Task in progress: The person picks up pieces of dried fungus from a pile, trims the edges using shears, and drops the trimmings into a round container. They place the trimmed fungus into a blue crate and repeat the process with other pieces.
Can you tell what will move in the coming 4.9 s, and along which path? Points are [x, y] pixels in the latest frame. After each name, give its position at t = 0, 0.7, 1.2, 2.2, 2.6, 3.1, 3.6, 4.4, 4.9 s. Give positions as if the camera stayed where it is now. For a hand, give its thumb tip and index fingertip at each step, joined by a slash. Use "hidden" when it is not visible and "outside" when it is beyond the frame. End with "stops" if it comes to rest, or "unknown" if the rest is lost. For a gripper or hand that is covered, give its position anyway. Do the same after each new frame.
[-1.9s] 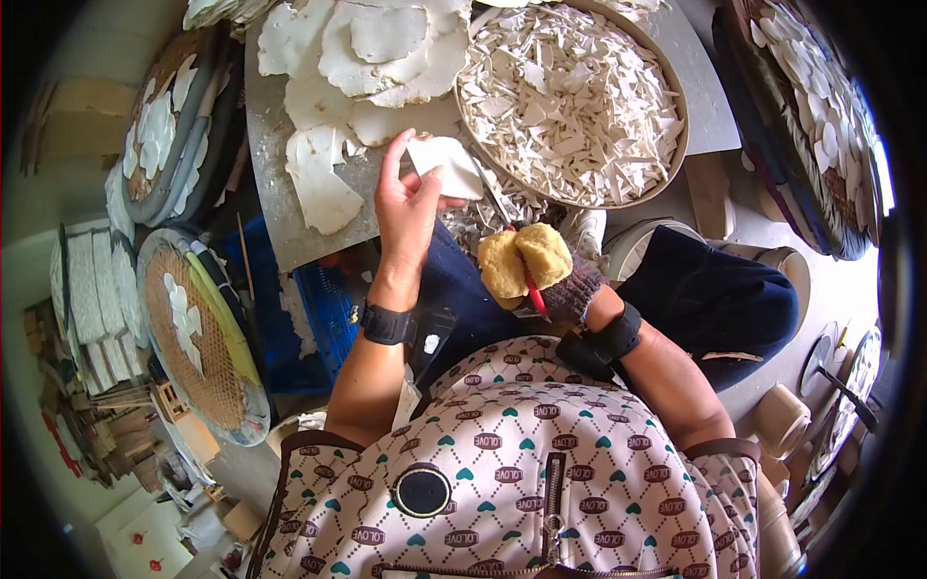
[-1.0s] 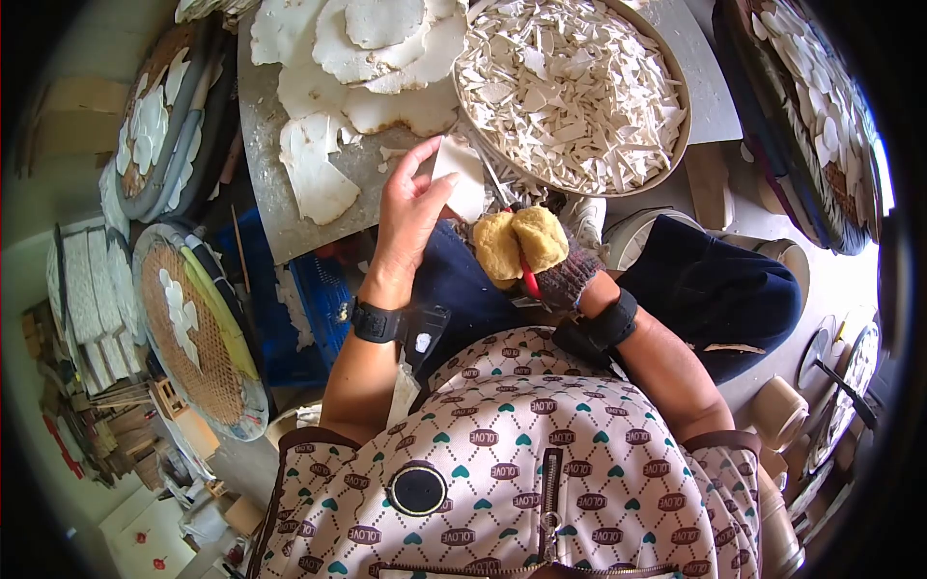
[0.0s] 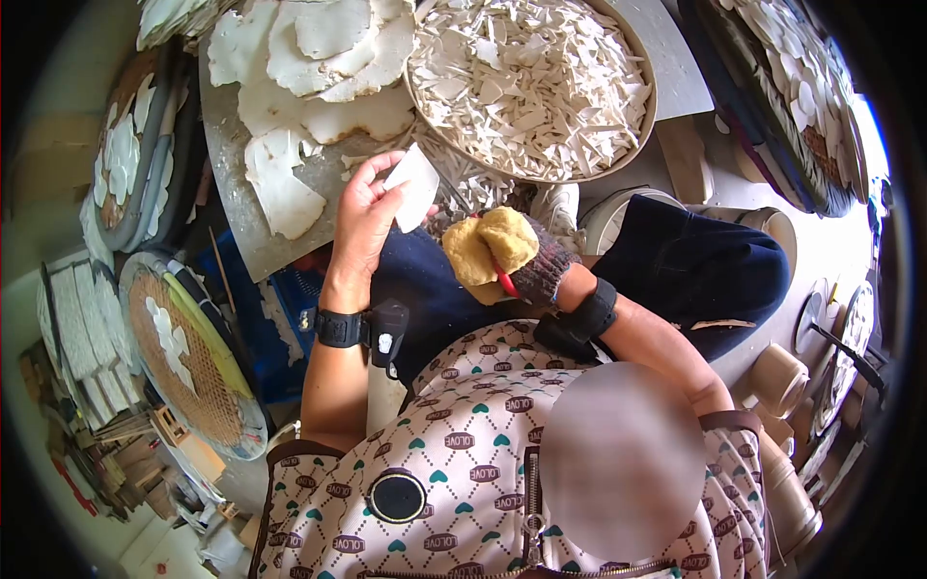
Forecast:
shears with yellow padded handles: [482, 232] [476, 226] [502, 228] [505, 261] [506, 251] [497, 270] [494, 270] [495, 247] [496, 247]
small angular white fungus piece: [413, 185] [407, 168] [402, 168] hidden hidden hidden hidden hidden hidden
elongated white fungus slice: [282, 184] [282, 184] [282, 184] [282, 184] [282, 184] [282, 184] [282, 184] [278, 181] [252, 224]
left hand: [410, 185]/[410, 156] [399, 172]/[379, 146] [391, 171]/[388, 151] unknown
right hand: [471, 240]/[460, 251] [471, 234]/[453, 240] [489, 229]/[470, 253] [496, 249]/[488, 266] [471, 260]/[474, 266] [479, 272]/[481, 274] [488, 290]/[478, 279] [497, 278]/[486, 257] [497, 277]/[485, 265]

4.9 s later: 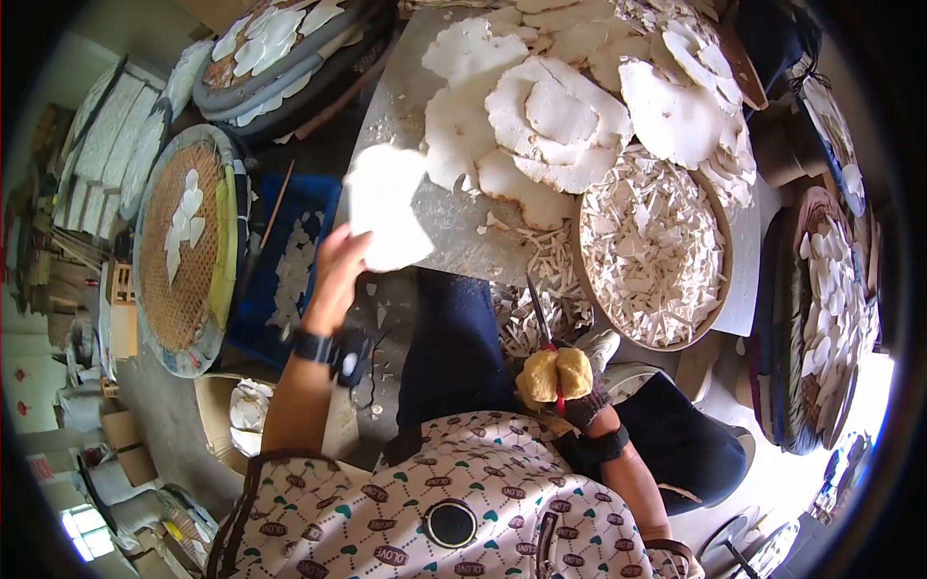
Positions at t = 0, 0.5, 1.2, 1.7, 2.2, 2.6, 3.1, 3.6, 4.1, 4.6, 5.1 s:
shears with yellow padded handles: [553, 358] [545, 362] [560, 361] [592, 341] [582, 333] [582, 338] [577, 340] [578, 343] [586, 343] [584, 339] [572, 342]
rounded white fungus piece: [561, 111] [561, 111] [572, 103] [558, 194] [560, 287] [553, 283] [544, 274] [536, 279] [541, 248] [559, 285] [542, 269]
left hand: [370, 235]/[374, 224] [312, 265]/[309, 243] [557, 121]/[586, 97] [550, 200]/[552, 178] [560, 300]/[550, 255] [551, 288]/[545, 247] [547, 279]/[544, 239] [538, 285]/[542, 247] [517, 253]/[526, 254] [558, 297]/[554, 250] [551, 272]/[542, 237]
right hand: [541, 379]/[537, 366] [533, 378]/[533, 370] [549, 395]/[550, 365] [571, 361]/[568, 344] [557, 350]/[555, 326] [578, 343]/[565, 331] [563, 356]/[555, 340] [563, 362]/[552, 347] [574, 355]/[564, 341] [574, 349]/[564, 331] [557, 356]/[548, 343]

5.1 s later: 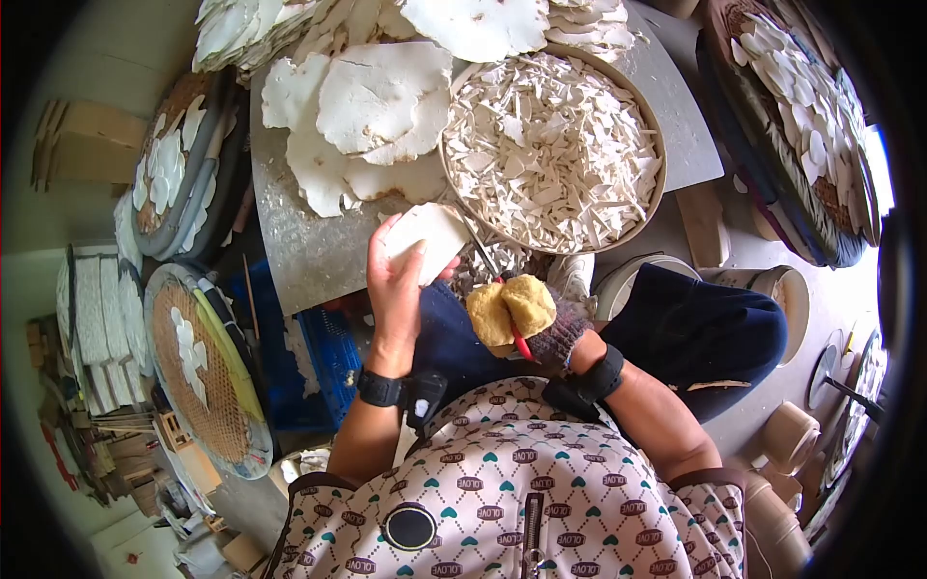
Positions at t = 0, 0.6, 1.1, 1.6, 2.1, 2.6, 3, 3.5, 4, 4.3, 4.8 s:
shears with yellow padded handles: [501, 291] [494, 291] [498, 294] [501, 289] [498, 294] [497, 291] [508, 297] [516, 281] [512, 293] [525, 310] [506, 302]
rounded white fungus piece: [426, 242] [418, 238] [429, 247] [434, 246] [429, 246] [429, 257] [407, 269] [415, 227] [424, 237] hidden hidden
left hand: [424, 244]/[405, 215] [413, 240]/[387, 213] [423, 248]/[411, 213] [427, 243]/[412, 206] [423, 244]/[411, 214] [426, 256]/[417, 218] [400, 262]/[404, 230] [389, 258]/[393, 238] [404, 224]/[414, 205] unknown
right hand: [490, 313]/[480, 303] [482, 314]/[473, 304] [492, 314]/[477, 303] [498, 304]/[483, 296] [486, 327]/[475, 308] [488, 320]/[479, 305] [502, 338]/[493, 311] [501, 306]/[489, 293] [503, 309]/[494, 305] [516, 320]/[502, 320] [505, 306]/[492, 303]

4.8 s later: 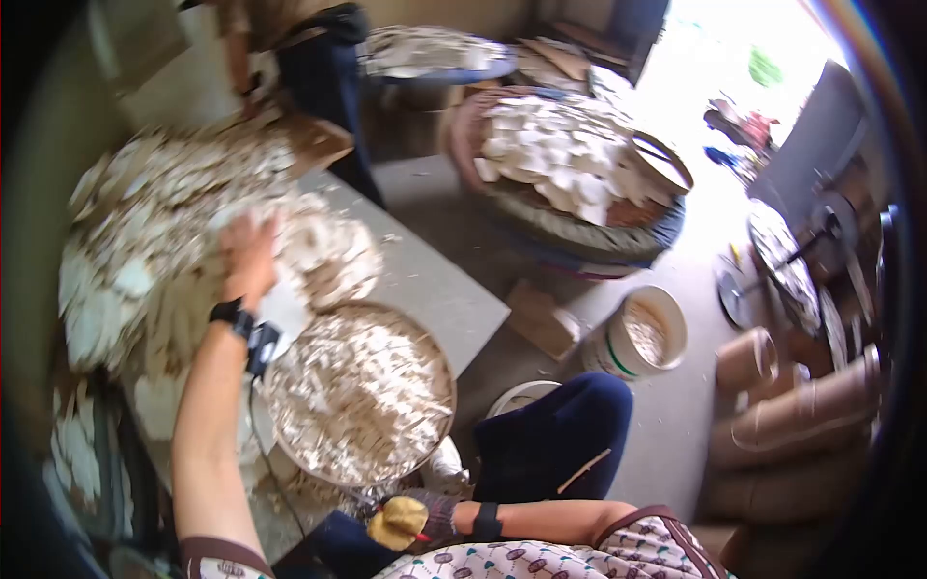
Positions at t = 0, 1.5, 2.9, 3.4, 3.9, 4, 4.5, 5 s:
shears with yellow padded handles: [391, 517] [383, 532] [390, 510] [368, 526] [358, 531] [358, 532] [354, 522] [344, 506]
large ragged white fungus slice: [249, 224] [175, 414] [241, 501] [267, 484] [285, 474] [288, 470] [294, 465] [303, 461]
left hand: [258, 261]/[272, 215] [221, 432]/[172, 416] [230, 524]/[223, 495] [268, 506]/[259, 480] [290, 502]/[257, 485] [292, 502]/[264, 483] [293, 501]/[272, 478] [295, 499]/[277, 475]
right hand: [391, 521]/[383, 522] [395, 557]/[379, 543] [399, 501]/[376, 509] [385, 549]/[362, 536] [363, 539]/[353, 543] [363, 544]/[354, 546] [356, 542]/[346, 538] [345, 526]/[342, 523]

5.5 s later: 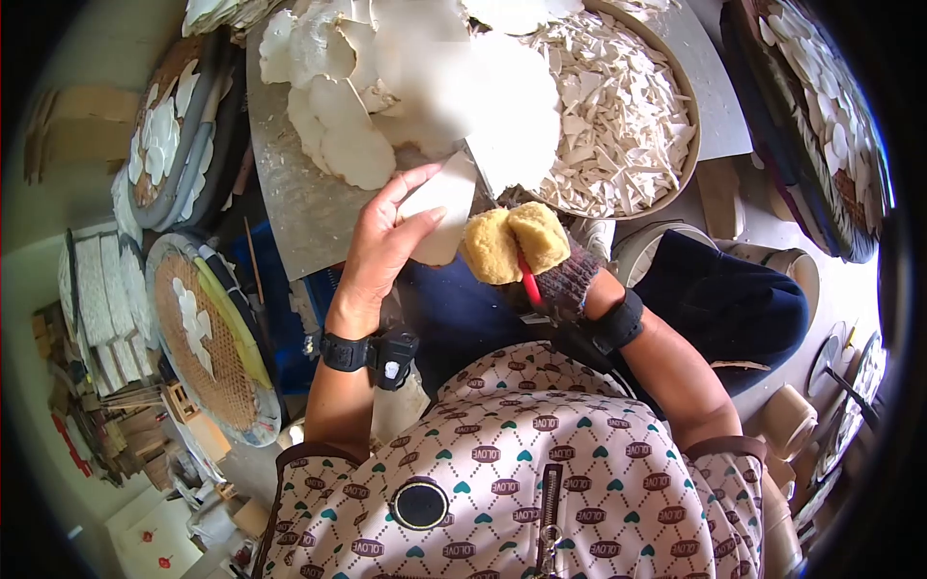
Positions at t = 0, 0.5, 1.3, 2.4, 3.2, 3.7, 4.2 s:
shears with yellow padded handles: [505, 221] [484, 239] [478, 252] [493, 255] [534, 311] [528, 305] [535, 275]
large ragged white fungus slice: [507, 113] [507, 113] [507, 113] [507, 113] [510, 131] [454, 128] [408, 108]
tapered white fungus piece: [440, 208] [376, 171] [410, 206] [412, 212] hidden hidden hidden
left hand: [444, 214]/[432, 165] [368, 182]/[338, 170] [399, 208]/[378, 176] [400, 214]/[402, 191] [552, 91]/[578, 67] [461, 97]/[462, 77] [385, 149]/[361, 116]
right hand: [489, 257]/[483, 244] [474, 261]/[460, 263] [468, 299]/[456, 274] [480, 304]/[471, 282] [529, 332]/[524, 312] [533, 335]/[527, 312] [548, 273]/[526, 273]

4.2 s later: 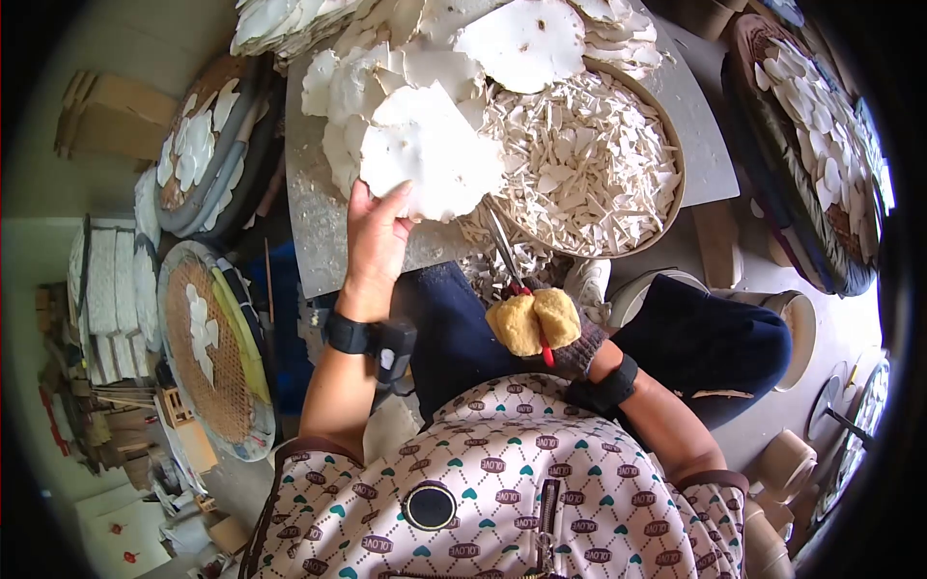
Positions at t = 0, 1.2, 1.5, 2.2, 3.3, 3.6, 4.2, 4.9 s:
shears with yellow padded handles: [527, 303] [516, 294] [516, 292] [526, 303] [494, 279] [498, 273] [517, 274] [522, 344]
large ragged white fungus slice: [429, 152] [486, 212] [485, 215] [465, 222] [429, 177] [418, 181] [282, 431] hidden
left hand: [408, 184]/[390, 155] [453, 237]/[437, 186] [457, 233]/[434, 187] [407, 194]/[409, 192] [435, 224]/[375, 194] [431, 222]/[368, 194] [292, 434]/[284, 430] [479, 234]/[481, 227]
right hand: [538, 301]/[519, 300] [517, 309]/[496, 301] [513, 304]/[495, 305] [536, 343]/[514, 312] [492, 293]/[475, 278] [486, 303]/[478, 282] [514, 306]/[506, 292] [515, 341]/[500, 334]

